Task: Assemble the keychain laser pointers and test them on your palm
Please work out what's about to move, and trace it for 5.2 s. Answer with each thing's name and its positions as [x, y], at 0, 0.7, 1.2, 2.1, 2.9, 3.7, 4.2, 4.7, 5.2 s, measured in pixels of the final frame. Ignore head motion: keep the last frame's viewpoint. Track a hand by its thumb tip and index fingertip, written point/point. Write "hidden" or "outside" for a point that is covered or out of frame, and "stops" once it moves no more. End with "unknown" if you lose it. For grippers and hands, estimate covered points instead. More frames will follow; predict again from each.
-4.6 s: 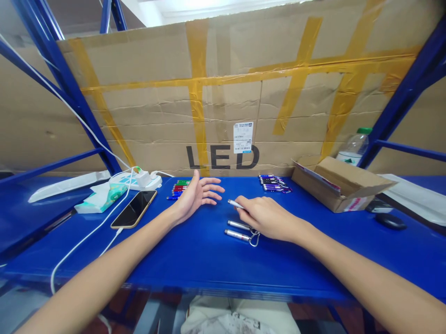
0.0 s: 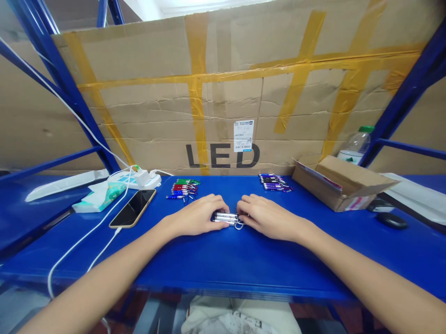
silver keychain laser pointer: [226, 215] [200, 213] [178, 209] [176, 199] [176, 198] [177, 198] [176, 198] [174, 198] [172, 198]
silver keychain laser pointer: [226, 219] [202, 217] [179, 212] [175, 202] [176, 200] [176, 201] [175, 201] [173, 200] [171, 200]
silver keychain laser pointer: [226, 222] [202, 221] [178, 214] [175, 205] [175, 203] [175, 204] [175, 204] [172, 203] [169, 203]
left hand: [229, 224]/[228, 217] [201, 222]/[206, 215] [171, 214]/[177, 209] [167, 206]/[174, 197] [170, 202]/[172, 189] [171, 204]/[176, 191] [170, 202]/[178, 194] [180, 194]/[189, 189] [212, 205]/[211, 206]
right hand: [241, 216]/[243, 219] [236, 219]/[235, 221] [237, 219]/[236, 219] [238, 220]/[237, 217] [238, 218]/[239, 216] [240, 216]/[240, 213] [241, 213]/[240, 210] [271, 189]/[265, 183] [281, 188]/[274, 185]

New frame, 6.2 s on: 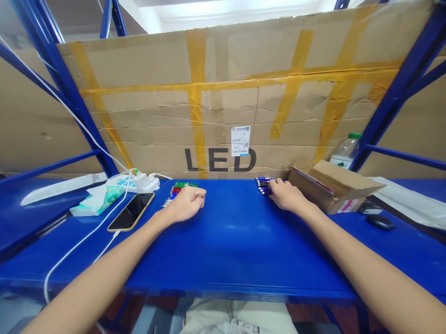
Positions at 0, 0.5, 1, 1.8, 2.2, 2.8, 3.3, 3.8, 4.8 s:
purple keychain laser pointer: hidden hidden hidden hidden hidden [227, 215] [232, 209] [229, 207] [223, 200]
pair of purple keychain laser pointers: hidden [266, 193] [262, 194] [267, 191] [265, 194] [229, 221] [234, 215] [229, 216] [232, 211]
left hand: [198, 202]/[195, 207] [204, 199]/[199, 202] [196, 198]/[199, 200] [201, 198]/[205, 205] [205, 202]/[210, 208] [208, 206]/[214, 213] [210, 208]/[215, 214] [215, 209]/[221, 213] [219, 201]/[216, 200]
right hand: [272, 194]/[270, 188] [273, 195]/[271, 191] [268, 198]/[267, 194] [273, 194]/[269, 187] [269, 196]/[266, 193] [232, 222]/[227, 216] [236, 216]/[237, 213] [233, 221]/[237, 221] [237, 199]/[235, 204]

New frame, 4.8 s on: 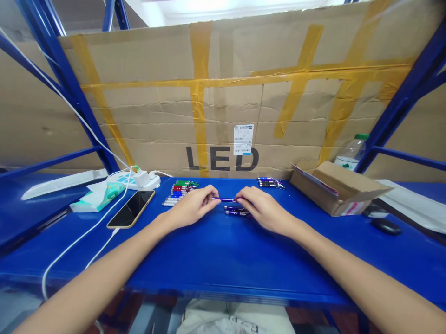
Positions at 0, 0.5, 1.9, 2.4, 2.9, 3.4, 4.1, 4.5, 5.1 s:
purple keychain laser pointer: [224, 199] [221, 200] [221, 201] [221, 204] [223, 202] [223, 201] [226, 208] [221, 213] [223, 218]
purple end cap with carabiner: hidden [232, 200] [233, 199] [234, 200] [235, 198] [235, 196] [239, 190] [254, 201] [263, 216]
left hand: [221, 201]/[217, 200] [223, 203]/[226, 202] [225, 202]/[226, 204] [228, 208]/[227, 208] [229, 205]/[228, 208] [228, 204]/[228, 206] [231, 212]/[233, 212] [229, 216]/[228, 216] [229, 223]/[225, 220]
right hand: [239, 199]/[237, 204] [237, 204]/[229, 201] [236, 206]/[242, 213] [236, 204]/[245, 213] [236, 203]/[245, 211] [237, 199]/[244, 208] [241, 194]/[248, 203] [256, 203]/[261, 211] [265, 220]/[275, 226]

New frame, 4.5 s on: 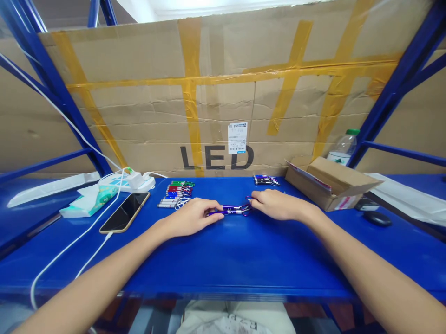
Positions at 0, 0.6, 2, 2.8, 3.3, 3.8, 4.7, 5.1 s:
purple end cap with carabiner: [249, 199] [258, 213] hidden hidden hidden hidden [262, 217] [263, 218]
right hand: [251, 201]/[256, 208] [261, 218]/[270, 223] [248, 207]/[247, 208] [227, 204]/[233, 211] [228, 205]/[233, 211] [231, 207]/[231, 211] [247, 198]/[253, 203] [259, 218]/[265, 219]

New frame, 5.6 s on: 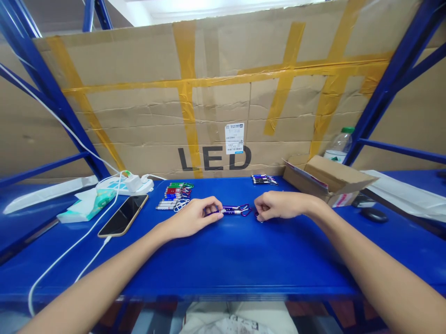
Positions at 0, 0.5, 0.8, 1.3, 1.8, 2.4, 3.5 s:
purple keychain laser pointer: [214, 212] [216, 215] [216, 219] [215, 218] [215, 217] [213, 216] [209, 222]
left hand: [224, 215]/[223, 214] [226, 218]/[223, 218] [225, 222]/[224, 221] [225, 223]/[225, 222] [222, 223]/[224, 221] [219, 221]/[220, 221] [206, 225]/[212, 222]
right hand: [258, 222]/[266, 219] [255, 211]/[259, 214] [252, 212]/[255, 215] [246, 217]/[247, 219] [241, 219]/[239, 220] [236, 222]/[228, 219] [232, 226]/[230, 230]

